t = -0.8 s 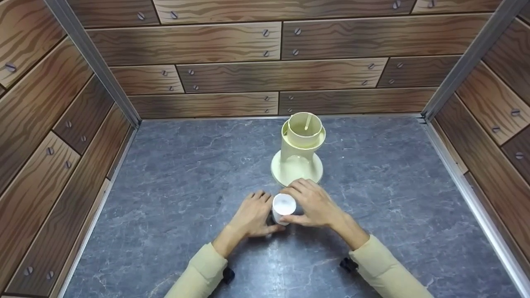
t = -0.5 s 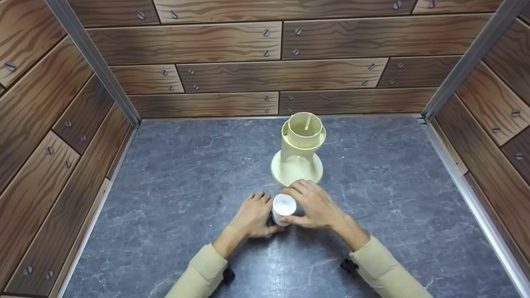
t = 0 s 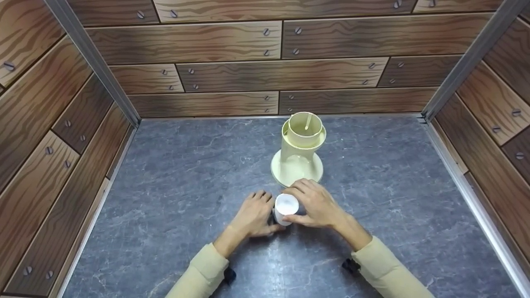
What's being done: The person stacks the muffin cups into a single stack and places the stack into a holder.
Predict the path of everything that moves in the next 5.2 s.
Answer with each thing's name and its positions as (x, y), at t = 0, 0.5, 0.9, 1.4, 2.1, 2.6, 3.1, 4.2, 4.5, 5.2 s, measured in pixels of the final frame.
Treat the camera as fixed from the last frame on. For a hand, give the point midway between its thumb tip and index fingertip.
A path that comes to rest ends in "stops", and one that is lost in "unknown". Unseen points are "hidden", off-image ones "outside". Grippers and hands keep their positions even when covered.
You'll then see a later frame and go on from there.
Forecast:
stack of white muffin cups: (286, 208) (288, 206) (290, 206) (292, 202) (296, 194) (299, 185) (300, 173) (305, 140) (306, 129) (306, 116)
left hand: (288, 216) (289, 214) (291, 214) (292, 211) (294, 201) (296, 192) (296, 179) (300, 148) (302, 138) (304, 127)
right hand: (289, 208) (291, 206) (292, 207) (295, 204) (299, 195) (302, 186) (302, 176) (307, 143) (309, 132) (312, 119)

